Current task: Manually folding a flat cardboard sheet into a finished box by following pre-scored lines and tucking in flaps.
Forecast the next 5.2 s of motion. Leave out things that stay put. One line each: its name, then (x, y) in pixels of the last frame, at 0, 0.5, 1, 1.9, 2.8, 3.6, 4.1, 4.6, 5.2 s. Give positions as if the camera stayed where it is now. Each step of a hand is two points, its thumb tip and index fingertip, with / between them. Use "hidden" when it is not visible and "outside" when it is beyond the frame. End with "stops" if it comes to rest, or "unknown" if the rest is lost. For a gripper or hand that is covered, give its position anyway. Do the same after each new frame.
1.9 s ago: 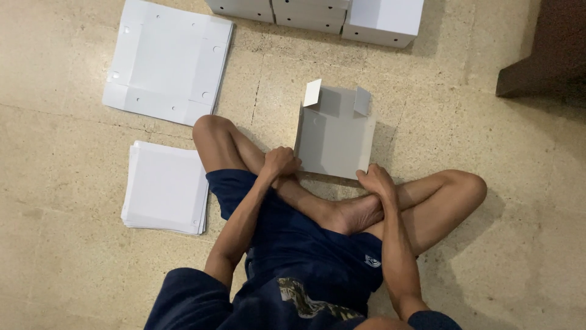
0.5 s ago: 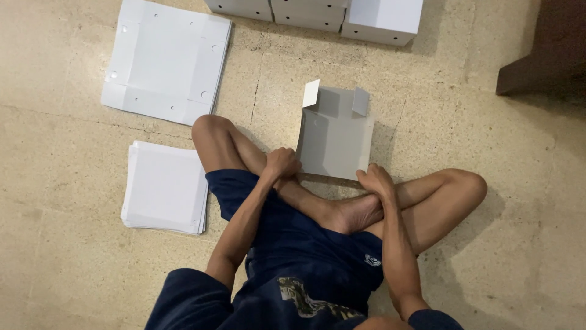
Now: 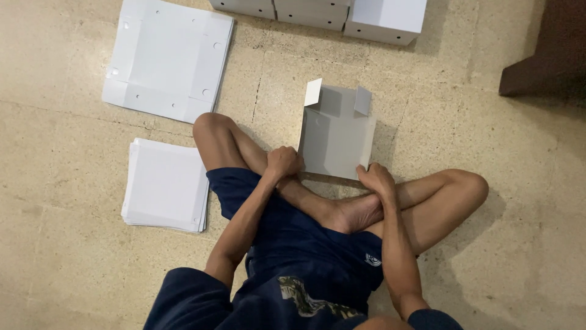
left hand: (296, 159)/(291, 162) (318, 84)/(309, 95) (327, 101)/(323, 100) (353, 100)/(327, 86) stops
right hand: (358, 168)/(370, 175) (377, 111)/(378, 110) (357, 102)/(364, 103) (357, 111)/(365, 113) (358, 99)/(370, 103) (355, 102)/(365, 111) (355, 107)/(365, 111) stops

